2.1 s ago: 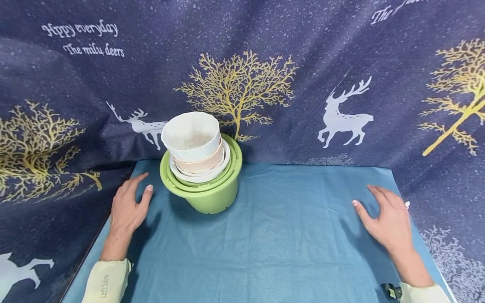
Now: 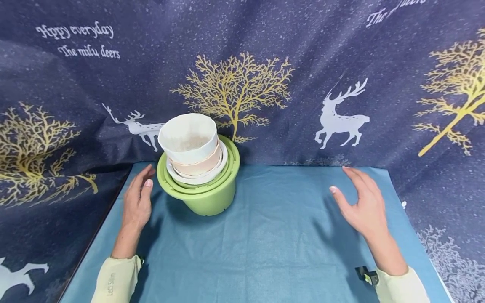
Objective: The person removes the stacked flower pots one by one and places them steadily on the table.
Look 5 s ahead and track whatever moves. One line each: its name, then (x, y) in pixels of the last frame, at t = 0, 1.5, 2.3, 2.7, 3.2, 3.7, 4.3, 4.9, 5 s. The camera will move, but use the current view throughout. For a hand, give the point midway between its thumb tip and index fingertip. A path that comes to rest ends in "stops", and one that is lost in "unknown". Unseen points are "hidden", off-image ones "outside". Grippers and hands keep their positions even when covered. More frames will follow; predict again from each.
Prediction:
left hand: (148, 173) (156, 167) stops
right hand: (337, 178) (318, 173) (301, 170) (293, 168) (283, 164) (278, 161) (269, 160) (257, 159) (255, 159)

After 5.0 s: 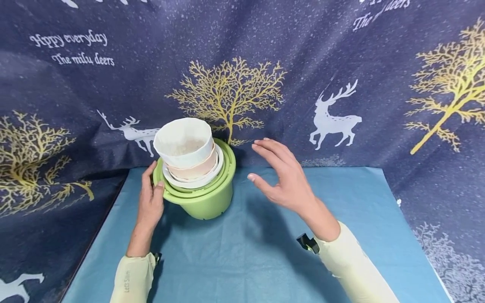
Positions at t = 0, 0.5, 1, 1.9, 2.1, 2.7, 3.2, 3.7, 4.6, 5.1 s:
right hand: (250, 161) (239, 161) (228, 161) (208, 157) (202, 155) (187, 153) (177, 158) (184, 164) stops

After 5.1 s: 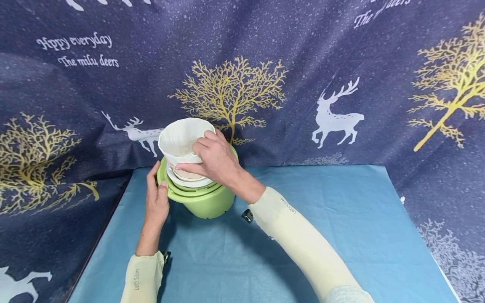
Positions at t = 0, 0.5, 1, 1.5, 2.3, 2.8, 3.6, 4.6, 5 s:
white faceted flower pot: (187, 142) (186, 141) (184, 136) (184, 131) (192, 127) (208, 133) (253, 145) (270, 158) (271, 164)
right hand: (188, 164) (188, 163) (187, 158) (188, 155) (202, 159) (222, 168) (263, 176) (276, 182) (275, 184)

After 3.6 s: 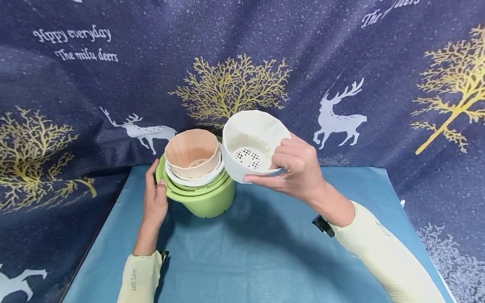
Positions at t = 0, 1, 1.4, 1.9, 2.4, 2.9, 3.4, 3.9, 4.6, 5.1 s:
white faceted flower pot: (255, 146) (271, 158) (271, 164) (268, 168) stops
right hand: (265, 178) (277, 183) (276, 185) (272, 188) (268, 189) (268, 188) (265, 186) (260, 178) (257, 174) (248, 172)

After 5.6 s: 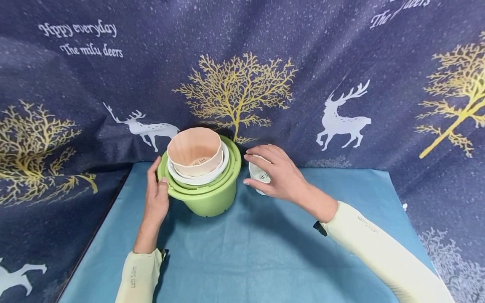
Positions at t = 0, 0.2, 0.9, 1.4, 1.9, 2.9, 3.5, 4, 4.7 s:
right hand: (243, 170) (239, 170) (226, 170) (218, 169) (213, 167) (207, 166) stops

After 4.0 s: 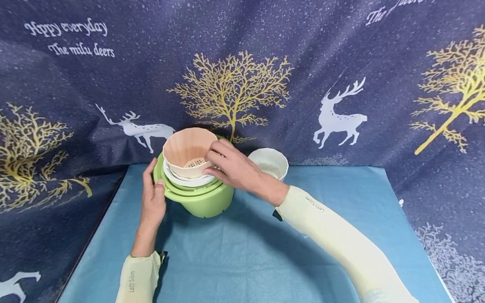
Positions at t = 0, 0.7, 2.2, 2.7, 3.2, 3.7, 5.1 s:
pink faceted flower pot: (190, 152) (190, 151) (189, 146) (192, 142) (196, 140) (204, 139) (237, 142)
right hand: (204, 167) (204, 167) (204, 161) (208, 158) (213, 158) (221, 159) (252, 164)

